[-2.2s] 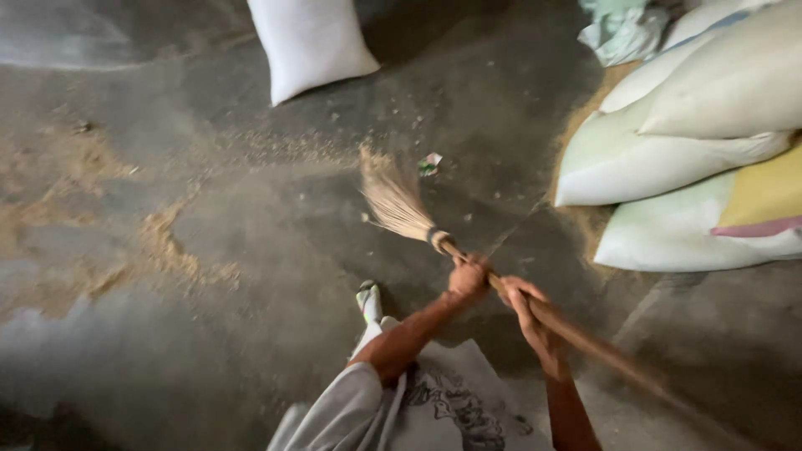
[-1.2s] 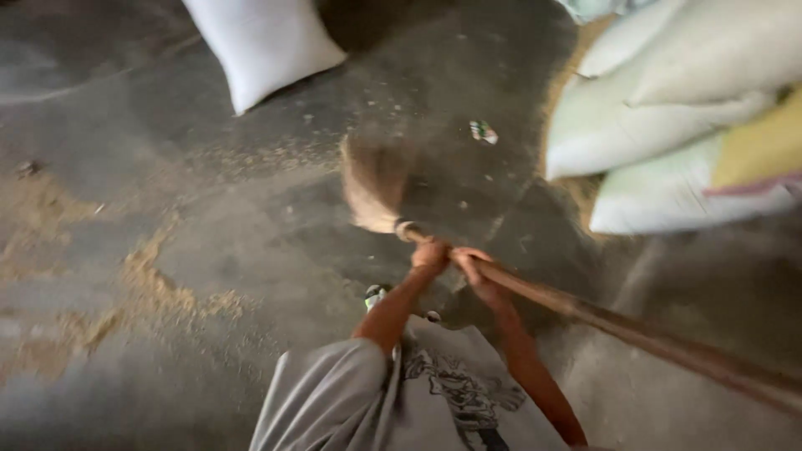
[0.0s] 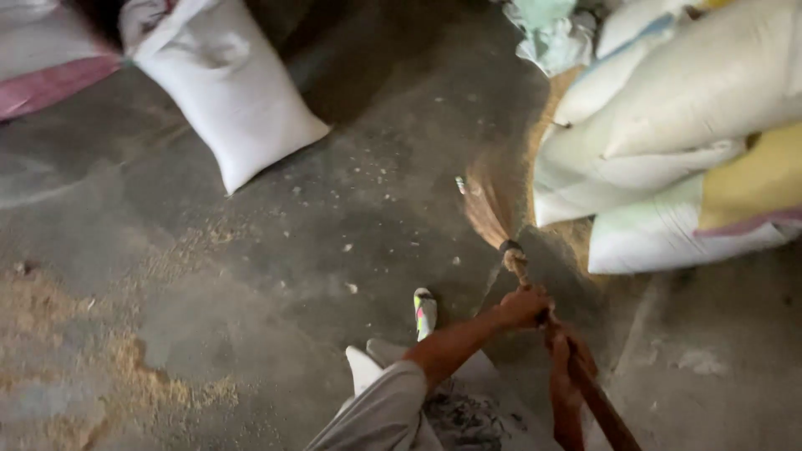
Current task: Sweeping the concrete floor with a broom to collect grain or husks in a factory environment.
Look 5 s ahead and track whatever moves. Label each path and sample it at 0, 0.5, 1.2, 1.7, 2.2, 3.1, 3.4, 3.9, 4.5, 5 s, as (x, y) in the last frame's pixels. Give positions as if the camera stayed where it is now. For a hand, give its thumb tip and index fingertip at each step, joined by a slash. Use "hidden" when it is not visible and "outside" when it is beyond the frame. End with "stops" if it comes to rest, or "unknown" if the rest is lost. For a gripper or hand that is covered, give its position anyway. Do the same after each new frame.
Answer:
straw broom with wooden handle: (521, 276) (466, 249) (323, 223) (424, 205) (308, 220) (114, 343) (206, 353) (187, 312) outside outside
left hand: (541, 319)/(549, 304) (485, 277)/(481, 269) (373, 225)/(364, 218) (464, 230)/(465, 219) (350, 226)/(348, 219) (160, 285)/(156, 298) (217, 311)/(225, 321) (201, 274)/(196, 279) (58, 257)/(40, 262) (176, 416)/(185, 419)
right hand: (560, 341)/(557, 335) (507, 267)/(503, 259) (389, 223)/(377, 217) (490, 225)/(486, 223) (355, 218)/(352, 213) (145, 248)/(139, 253) (187, 271)/(184, 277) (143, 263)/(143, 271) outside (131, 405)/(128, 415)

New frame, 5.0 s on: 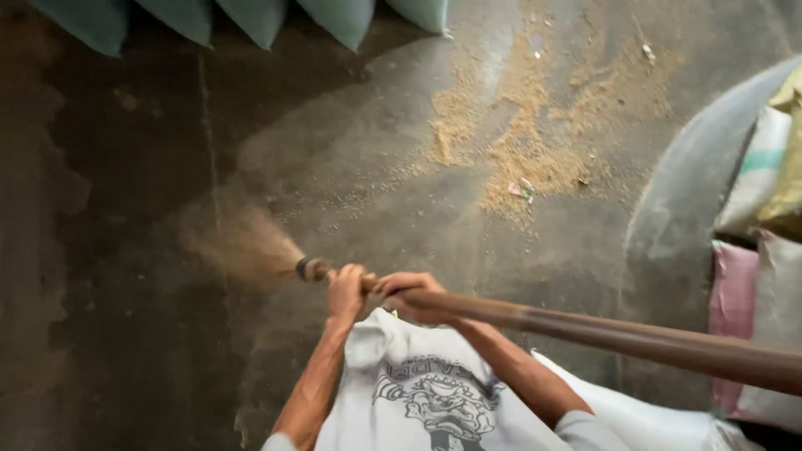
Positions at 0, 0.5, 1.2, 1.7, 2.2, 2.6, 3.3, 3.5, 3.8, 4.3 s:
straw broom with wooden handle: (327, 273) (426, 252) (504, 149) (365, 212) (451, 180) (497, 126) (296, 125) (322, 132) (446, 117) (535, 54)
left hand: (373, 274)/(366, 276) (449, 273)/(449, 268) (532, 187)/(531, 175) (395, 220)/(388, 220) (475, 207)/(475, 203) (512, 175)/(519, 165) (335, 153)/(326, 153) (356, 158)/(350, 159) (461, 155)/(462, 149) (537, 110)/(543, 99)
right hand: (393, 299)/(387, 294) (468, 280)/(461, 273) (588, 180)/(583, 174) (422, 218)/(416, 216) (497, 195)/(493, 189) (525, 161)/(524, 153) (347, 137)/(343, 130) (369, 139)/(365, 134) (478, 127)/(475, 121) (556, 78)/(558, 69)

